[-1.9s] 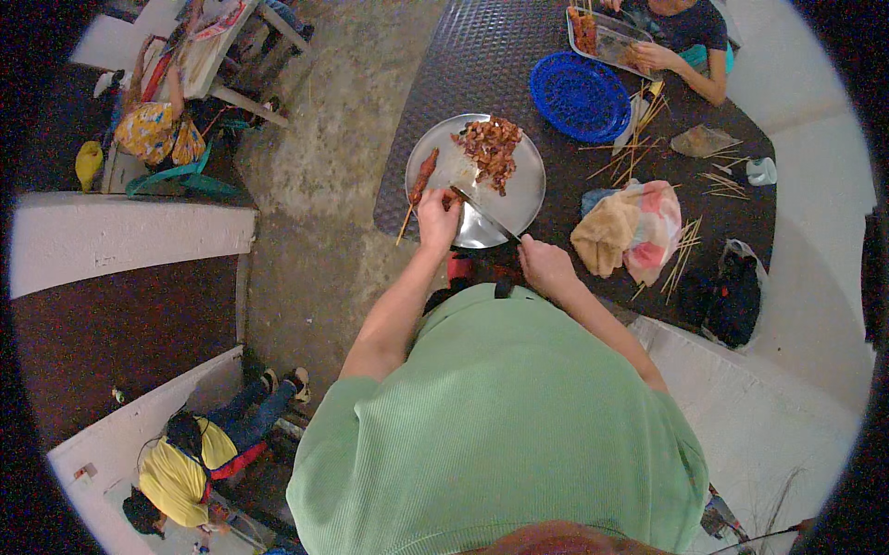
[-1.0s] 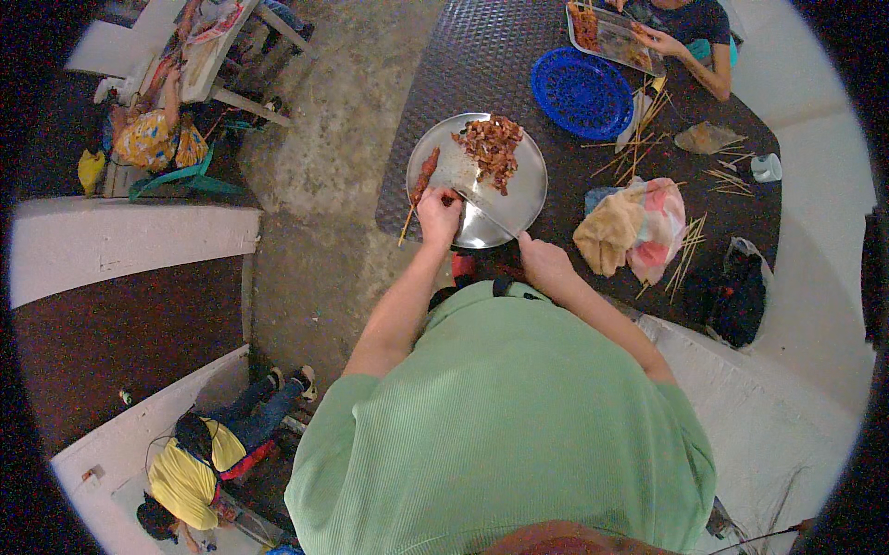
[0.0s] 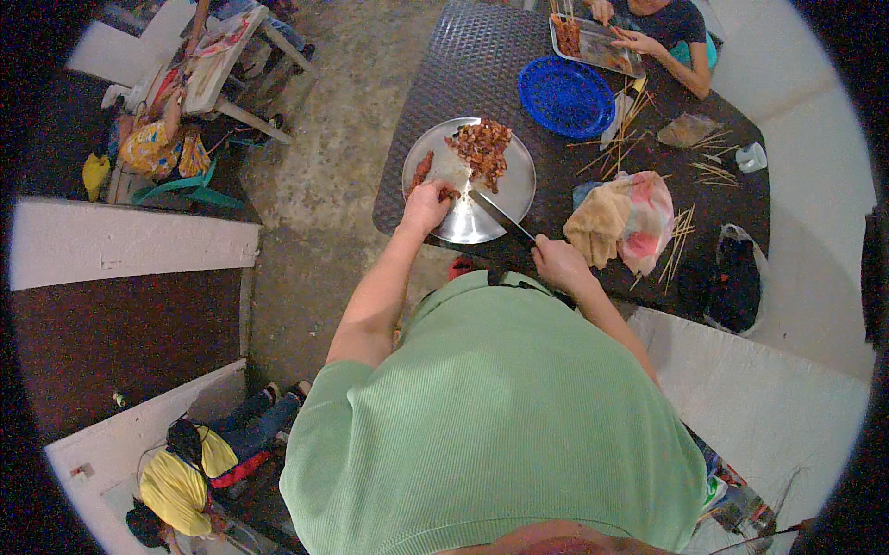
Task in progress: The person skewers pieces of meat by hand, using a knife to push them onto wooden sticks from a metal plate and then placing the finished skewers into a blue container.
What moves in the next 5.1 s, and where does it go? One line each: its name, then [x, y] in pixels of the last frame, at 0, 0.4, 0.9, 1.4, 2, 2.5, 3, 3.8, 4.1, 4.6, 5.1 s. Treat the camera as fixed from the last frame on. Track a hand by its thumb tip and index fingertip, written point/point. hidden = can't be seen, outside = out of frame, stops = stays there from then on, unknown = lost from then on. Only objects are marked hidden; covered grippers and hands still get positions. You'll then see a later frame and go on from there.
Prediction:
large kitchen knife: [508, 222] [511, 221] [508, 221] [497, 217] [495, 218] [496, 216] [492, 220] [497, 221] [513, 199] [545, 179] [546, 163]
wooden skewer of grilled meat: [418, 178] [418, 178] [418, 178] [418, 178] [418, 178] [418, 178] [418, 178] [418, 178] [418, 178] [418, 178] [439, 191]
left hand: [446, 199]/[453, 192] [443, 195]/[451, 183] [451, 200]/[456, 192] [460, 200]/[453, 192] [459, 204]/[455, 194] [459, 201]/[455, 195] [459, 202]/[452, 197] [456, 199]/[449, 193] [457, 194]/[453, 189] [448, 179]/[441, 167] [417, 205]/[408, 206]
right hand: [535, 250]/[544, 249] [536, 252]/[545, 252] [533, 251]/[543, 251] [521, 246]/[530, 246] [520, 248]/[529, 247] [521, 248]/[530, 248] [519, 250]/[528, 249] [530, 251]/[534, 247] [540, 232]/[549, 234] [563, 215]/[571, 217] [562, 206]/[568, 201]

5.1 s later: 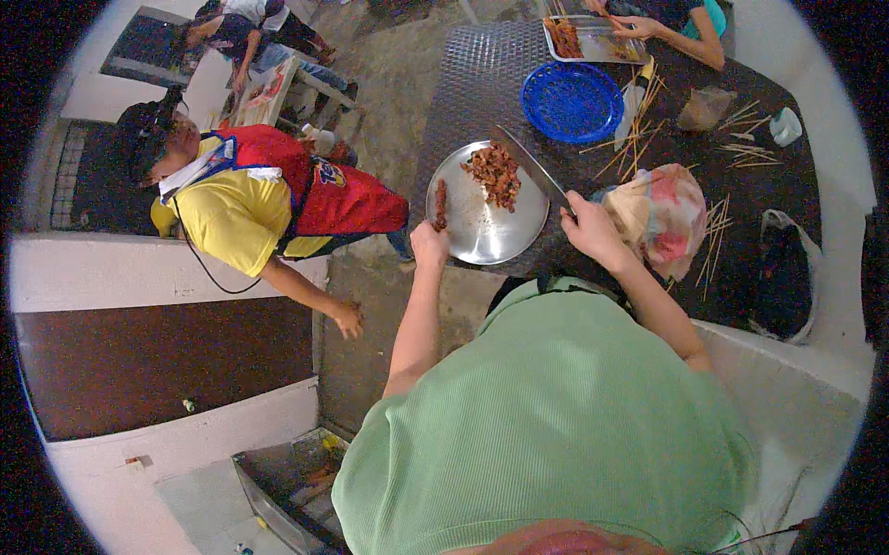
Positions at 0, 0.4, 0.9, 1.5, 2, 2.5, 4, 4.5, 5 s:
large kitchen knife: [542, 173] [519, 201] [527, 213] [539, 213] [577, 215] [594, 196] [535, 179] [511, 240] [503, 247]
wooden skewer of grilled meat: [440, 212] [485, 217] [494, 239] [496, 237] [543, 244] [555, 203] [504, 212] stops
strip of grilled meat: hidden hidden hidden hidden [448, 212] [467, 221] [475, 231] stops
left hand: [442, 227]/[435, 229] [498, 228]/[497, 226] [490, 221]/[492, 213] [487, 225]/[487, 221] [461, 216]/[461, 215] [479, 226]/[474, 219] [468, 234]/[467, 226] [471, 236]/[468, 230] [472, 243]/[466, 237]
right hand: [564, 213]/[570, 207] [531, 242]/[537, 247] [543, 262]/[544, 257] [546, 254]/[551, 245] [585, 263]/[589, 248] [588, 233]/[591, 231] [549, 209]/[558, 206] [539, 261]/[549, 261] [536, 270]/[543, 265]

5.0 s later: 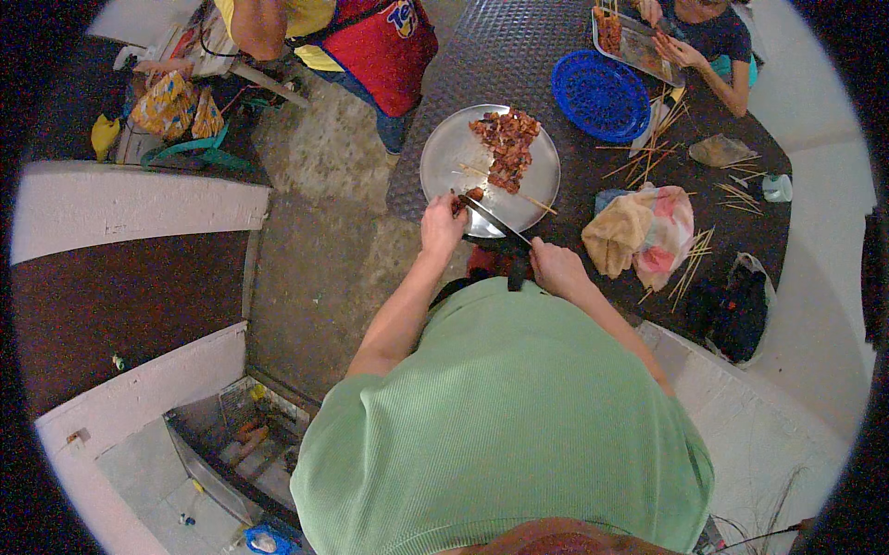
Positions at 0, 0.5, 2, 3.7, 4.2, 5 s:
large kitchen knife: [501, 225] [494, 221] [502, 217] [505, 214] [517, 217] [522, 216]
left hand: [462, 211]/[456, 203] [461, 209]/[456, 203] [467, 209]/[458, 198] [466, 202]/[459, 197] [475, 210]/[473, 201] [471, 206]/[471, 185]

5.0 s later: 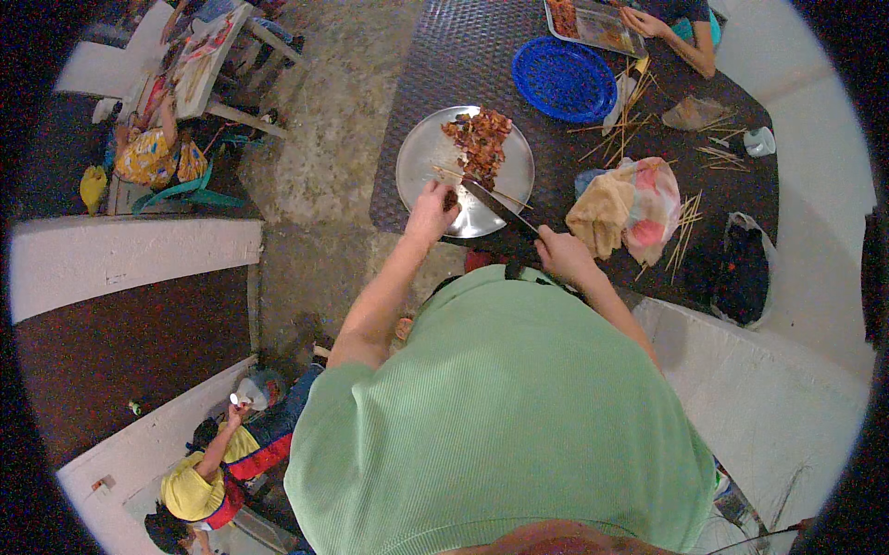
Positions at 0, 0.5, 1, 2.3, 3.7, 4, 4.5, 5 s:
large kitchen knife: [506, 212] [479, 210] [474, 211] [474, 216] [557, 179] [543, 172] [501, 180] [527, 152]
wooden skewer of grilled meat: [483, 186] [483, 186] [483, 186] [483, 186] [483, 186] [483, 186] [488, 193] [505, 188]
strip of grilled meat: [450, 200] [440, 201] [439, 203] [438, 207] [443, 147] hidden hidden hidden
left hand: [455, 210]/[452, 189] [452, 209]/[437, 194] [449, 208]/[433, 196] [442, 207]/[435, 199] [444, 151]/[441, 145] [456, 168]/[457, 157] [484, 202]/[486, 195] [499, 198]/[502, 188]
right hand: [539, 245]/[545, 239] [515, 238]/[520, 232] [509, 239]/[514, 234] [512, 249]/[513, 239] [577, 219]/[579, 216] [557, 214]/[561, 209] [520, 208]/[527, 199] [540, 191]/[545, 184]

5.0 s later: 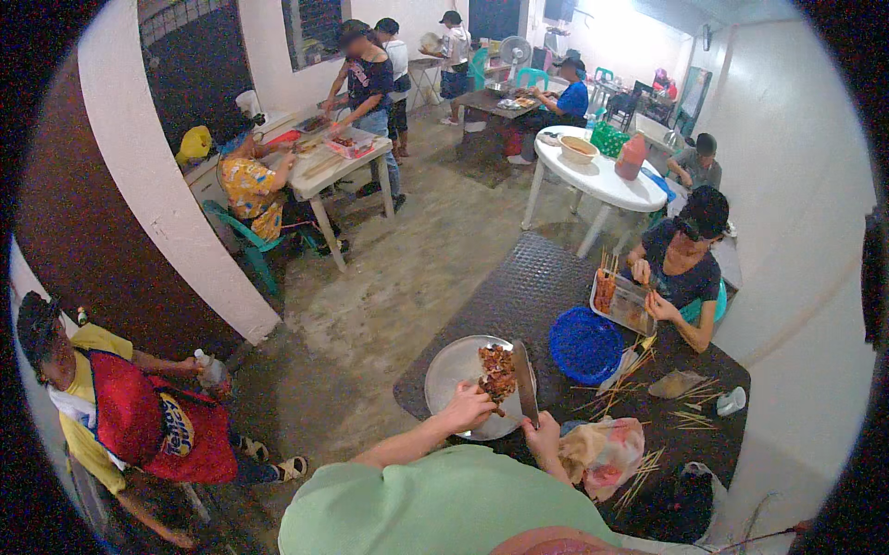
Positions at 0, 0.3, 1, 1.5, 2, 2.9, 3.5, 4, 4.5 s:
large kitchen knife: [526, 387] [533, 390] [601, 403] [531, 378] [494, 385] [470, 411] [465, 407] [475, 415] [493, 418]
wooden skewer of grilled meat: [496, 408] [499, 412] [540, 411] [512, 404] [484, 397] stops
left hand: [487, 414]/[493, 408] [489, 418]/[497, 410] [470, 400]/[474, 394] [457, 388]/[455, 384] [450, 400]/[448, 389] [449, 399]/[444, 391] [448, 398]/[442, 391] [447, 396]/[441, 390] [445, 393]/[452, 384]
right hand: [523, 421]/[529, 418] [525, 425]/[534, 425] [591, 438]/[597, 434] [519, 409]/[530, 408] [509, 418]/[514, 413] [494, 443]/[498, 438] [482, 433]/[485, 430] [503, 446]/[507, 441] [512, 449]/[518, 444]

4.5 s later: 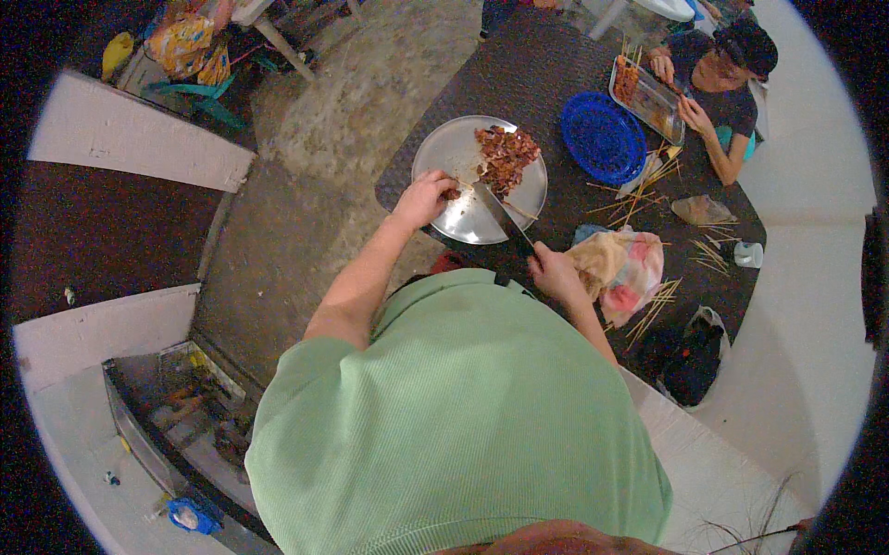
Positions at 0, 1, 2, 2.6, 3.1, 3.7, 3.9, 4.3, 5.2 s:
large kitchen knife: [507, 223] [483, 221] [483, 220] [533, 227] [544, 203] [504, 185] [509, 179] [532, 192] [659, 212]
wooden skewer of grilled meat: [495, 196] [495, 196] [495, 196] [495, 196] [495, 196] [488, 200] [492, 199] [504, 216] hidden
left hand: [448, 198]/[456, 186] [453, 204]/[446, 192] [442, 192]/[436, 183] [465, 198]/[460, 186] [490, 188]/[495, 171] [491, 211]/[496, 204] [488, 209]/[494, 205] [468, 199]/[478, 196] [451, 192]/[452, 180]
right hand: [530, 261]/[536, 254] [509, 258]/[517, 251] [514, 256]/[516, 246] [548, 268]/[555, 268] [549, 248]/[555, 251] [519, 224]/[524, 218] [518, 221]/[525, 217] [540, 240]/[546, 237] [639, 225]/[644, 229]

